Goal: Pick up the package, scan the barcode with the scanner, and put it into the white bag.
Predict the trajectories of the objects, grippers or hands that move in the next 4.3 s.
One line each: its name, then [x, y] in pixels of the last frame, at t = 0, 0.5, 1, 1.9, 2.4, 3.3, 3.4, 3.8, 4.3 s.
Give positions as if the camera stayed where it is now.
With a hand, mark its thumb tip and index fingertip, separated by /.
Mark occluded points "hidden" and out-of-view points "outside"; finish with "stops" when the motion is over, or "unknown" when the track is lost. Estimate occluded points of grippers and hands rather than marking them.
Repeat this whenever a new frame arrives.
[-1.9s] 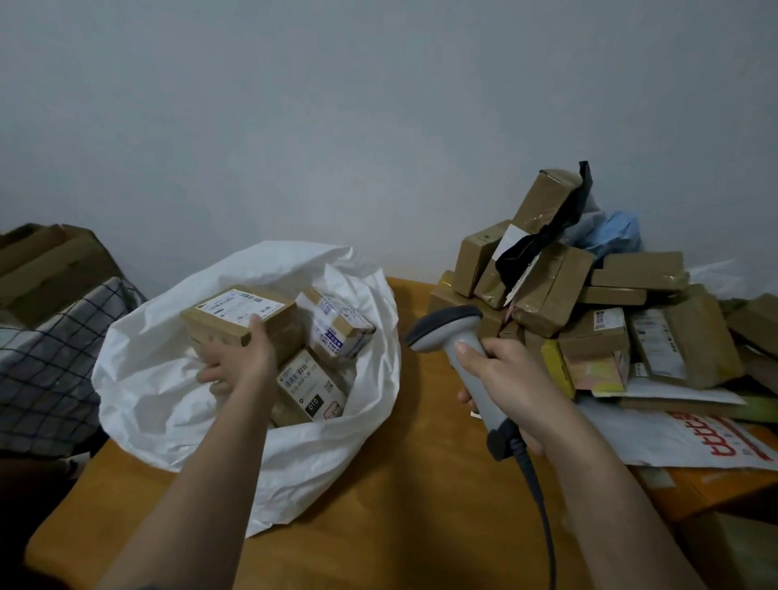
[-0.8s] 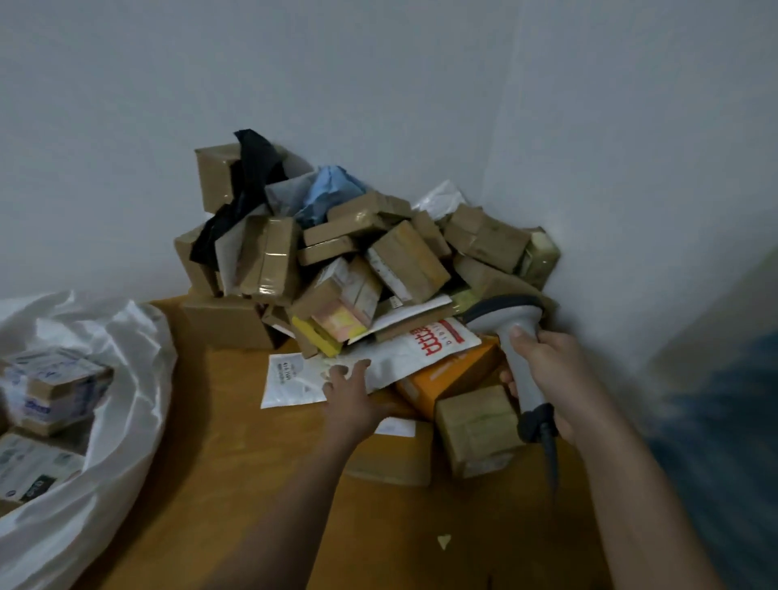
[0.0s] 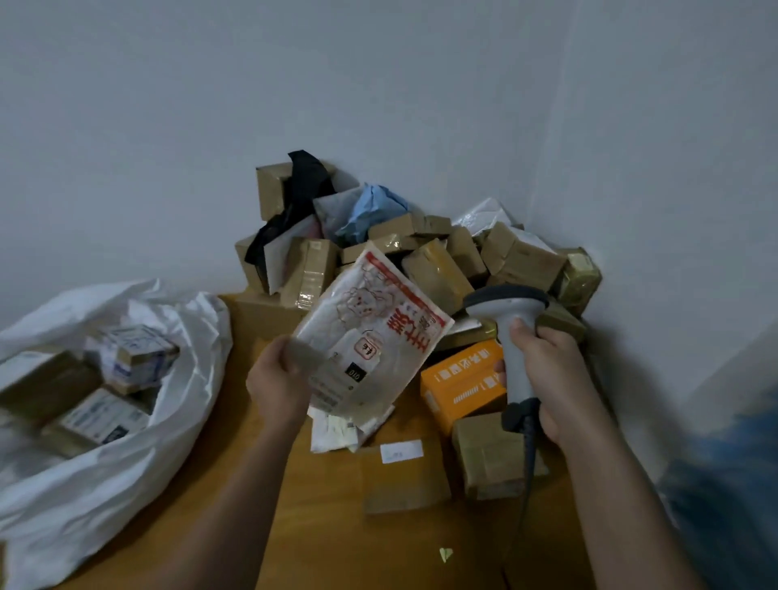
gray barcode scanner: [513, 338] [355, 377] [300, 424] [325, 451] [319, 452] [250, 426] [244, 422] [240, 410] [226, 398]
white mailer with red print: [368, 335] [257, 460] [253, 491] [272, 517] [263, 536] [244, 479] [246, 477] [254, 464] [258, 447]
left hand: [284, 351]/[288, 334] [184, 485]/[189, 478] [217, 509]/[207, 463] [284, 532]/[263, 473] [273, 526]/[231, 460] [209, 500]/[216, 493] [210, 496]/[219, 490] [217, 485]/[220, 479] [215, 471]/[219, 465]
right hand: [510, 315]/[502, 330] [347, 361]/[342, 380] [295, 405]/[290, 426] [322, 429]/[316, 447] [314, 431]/[310, 449] [245, 403]/[238, 430] [242, 398]/[235, 425] [235, 383]/[229, 410] [217, 373]/[217, 396]

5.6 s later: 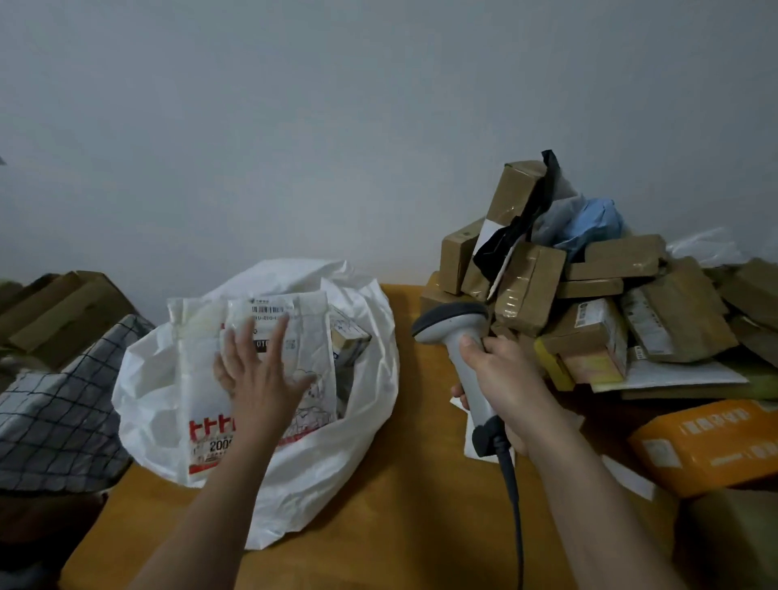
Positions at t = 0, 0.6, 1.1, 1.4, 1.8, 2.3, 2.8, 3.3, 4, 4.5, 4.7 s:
gray barcode scanner: [466, 359] [576, 371] [691, 420] [679, 431] [602, 432] [569, 447] [588, 451] [602, 429] [689, 372] [627, 357] [595, 361]
small white packet: [500, 424] [500, 424] [489, 407] [482, 419] [482, 443] [464, 475] [492, 496] [473, 447] [464, 374] [466, 363] [456, 363]
left hand: [312, 371]/[275, 312] [401, 369]/[397, 342] [519, 455]/[505, 417] [496, 463]/[489, 437] [451, 457]/[449, 432] [439, 483]/[438, 481] [491, 496]/[463, 430] [452, 464]/[448, 461] [453, 404]/[445, 396] [453, 389]/[448, 385] [444, 392]/[440, 386]
right hand: [461, 336]/[453, 354] [577, 350]/[563, 368] [694, 397]/[674, 413] [674, 410]/[661, 429] [598, 412]/[586, 423] [562, 427]/[559, 441] [582, 429]/[574, 446] [598, 405]/[587, 421] [685, 345]/[669, 371] [620, 337]/[611, 363] [591, 340]/[583, 365]

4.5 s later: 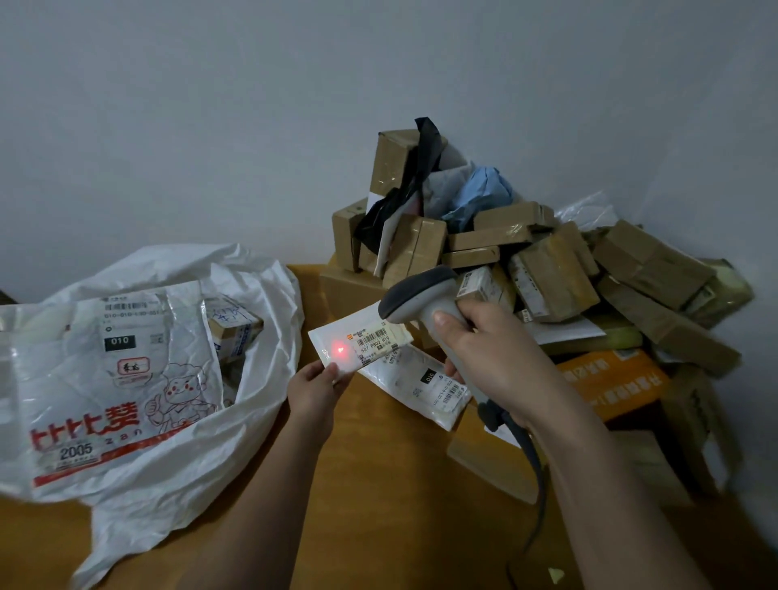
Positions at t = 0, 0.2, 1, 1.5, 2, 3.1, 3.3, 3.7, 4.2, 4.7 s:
gray barcode scanner: [442, 326] [415, 332] [285, 348] [314, 357] [433, 343] [493, 374] [488, 380] [474, 362] [521, 316] [528, 301]
small white packet: [360, 339] [348, 341] [265, 361] [200, 385] [185, 400] stops
narrow white mailer with black mark: [419, 383] [419, 383] [419, 383] [419, 383] [419, 383] [380, 448] [376, 454] [380, 418] [384, 379] [387, 371]
left hand: [336, 368]/[334, 364] [325, 372]/[325, 366] [235, 398]/[229, 395] [143, 400]/[139, 392] [301, 377]/[301, 361] [405, 446]/[367, 406] [394, 457]/[344, 424] [364, 409]/[361, 403] [368, 368]/[364, 361] [371, 358]/[367, 351]
right hand: [435, 307]/[431, 333] [410, 312]/[406, 337] [274, 328]/[279, 353] [306, 335]/[303, 359] [429, 324]/[422, 345] [490, 353]/[482, 372] [485, 360]/[478, 380] [471, 339]/[458, 357] [519, 288]/[496, 317] [525, 271]/[503, 302]

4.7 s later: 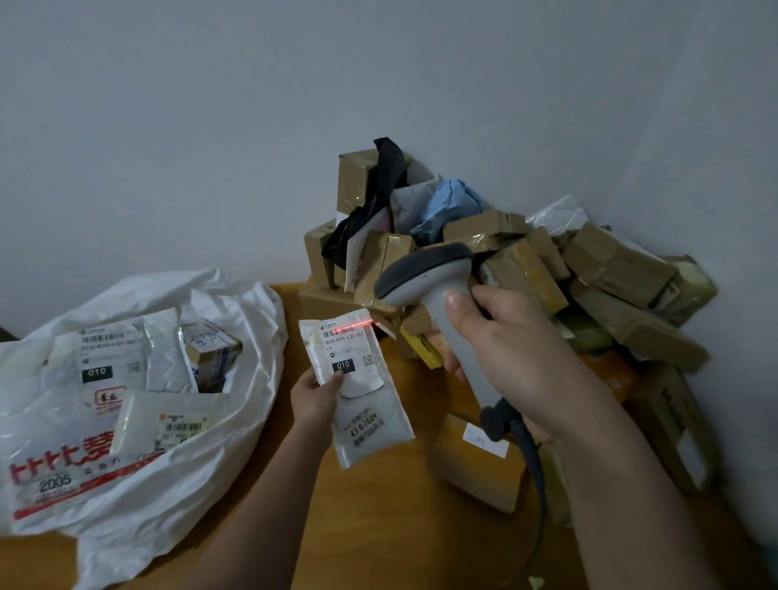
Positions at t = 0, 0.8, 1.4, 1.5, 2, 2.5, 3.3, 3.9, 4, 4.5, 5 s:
gray barcode scanner: [452, 316] [396, 323] [354, 351] [339, 353] [260, 387] [261, 399] [335, 341] [541, 375] [555, 385] [572, 426] [528, 395]
narrow white mailer with black mark: [356, 387] [332, 396] [172, 380] [151, 350] [154, 380] [156, 385] [211, 379] [213, 354] stops
flat small brown box: [479, 462] [479, 462] [479, 462] [479, 462] [479, 462] [479, 462] [479, 462] [479, 462] [479, 462] [478, 476] [427, 414]
large white plastic bag: [143, 414] [143, 414] [143, 414] [143, 414] [143, 414] [158, 419] [191, 390] stops
left hand: [342, 374]/[339, 367] [315, 387]/[315, 378] [164, 379]/[155, 346] [147, 366]/[155, 341] [176, 394]/[186, 341] [165, 407]/[185, 350] [209, 339]/[212, 325] [431, 442]/[434, 407] [438, 473]/[448, 417] [443, 503]/[462, 429] [446, 431]/[423, 420]
right hand: [446, 287]/[430, 318] [389, 293]/[382, 326] [329, 355]/[338, 349] [313, 359]/[327, 347] [231, 396]/[278, 368] [235, 405]/[277, 388] [303, 347]/[359, 319] [509, 387]/[541, 362] [524, 396]/[554, 368] [545, 440]/[570, 410] [499, 407]/[529, 380]

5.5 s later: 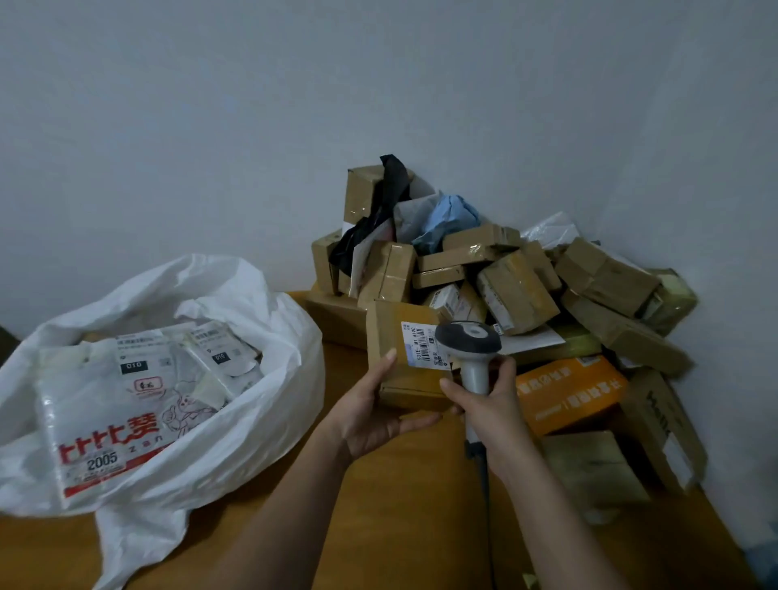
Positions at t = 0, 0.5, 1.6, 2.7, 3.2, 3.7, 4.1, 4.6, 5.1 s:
gray barcode scanner: [472, 369] [530, 360] [464, 319] [666, 393] [744, 404] [720, 354] [641, 370] [598, 360] [637, 340]
flat small brown box: [411, 355] [434, 370] [330, 307] [231, 380] stops
taped brown box with barcode label: [593, 471] [593, 471] [593, 471] [593, 471] [585, 473] [521, 349] [541, 380] [522, 338] [454, 343]
left hand: [402, 355]/[424, 360] [404, 354]/[379, 351] [295, 322]/[274, 329] [534, 428]/[513, 396] [592, 493]/[553, 421] [504, 369]/[497, 373] [476, 352]/[485, 364] [496, 374]/[483, 368] [452, 370]/[405, 360]
right hand: [441, 380]/[479, 347] [493, 368]/[534, 343] [463, 291]/[442, 310] [664, 363]/[644, 376] [744, 375]/[714, 384] [723, 325]/[699, 339] [609, 349]/[600, 355] [563, 339]/[579, 346] [641, 307]/[610, 335]

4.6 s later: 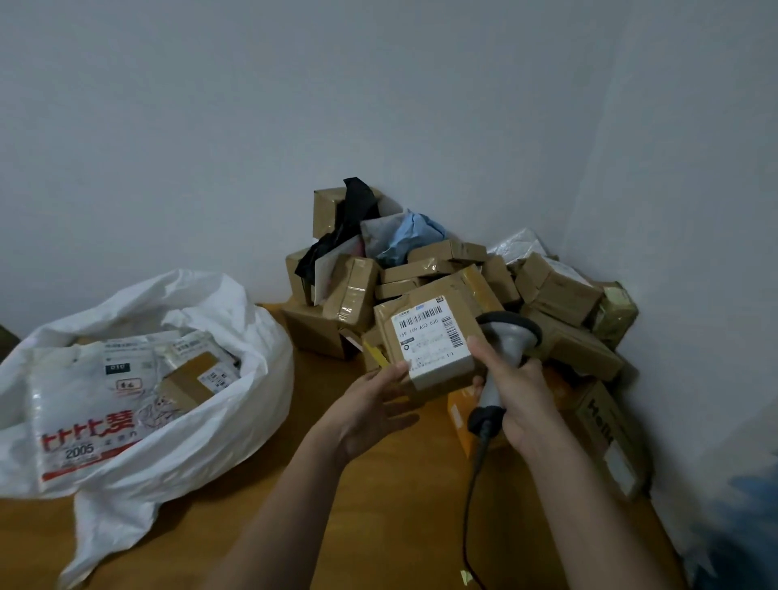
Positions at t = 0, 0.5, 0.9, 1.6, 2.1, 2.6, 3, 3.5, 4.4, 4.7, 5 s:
gray barcode scanner: [503, 359] [498, 334] [528, 322] [453, 321] [449, 298] [376, 301] [231, 300] [261, 314] [584, 348] [641, 371] [611, 347]
taped brown box with barcode label: [432, 338] [379, 343] [382, 344] [370, 340] [327, 343] [313, 339] [262, 327] [163, 344] [192, 348] stops
orange box: [472, 414] [472, 414] [472, 414] [472, 414] [472, 414] [472, 414] [472, 414] [472, 414] [512, 393] [516, 404] [492, 446]
left hand: [410, 370]/[413, 368] [379, 368]/[351, 362] [385, 365]/[356, 361] [367, 366]/[337, 363] [327, 363]/[317, 368] [303, 363]/[295, 364] [222, 349]/[218, 347] [163, 354]/[134, 339] [491, 431]/[463, 367] [487, 446]/[465, 376] [453, 465]/[439, 405]
right hand: [466, 338]/[495, 348] [500, 306]/[479, 331] [530, 293]/[503, 324] [452, 295]/[435, 322] [444, 271]/[427, 305] [367, 276]/[359, 306] [228, 277]/[218, 302] [256, 294]/[252, 304] [586, 325]/[564, 344] [643, 349]/[620, 365] [615, 324]/[595, 336]

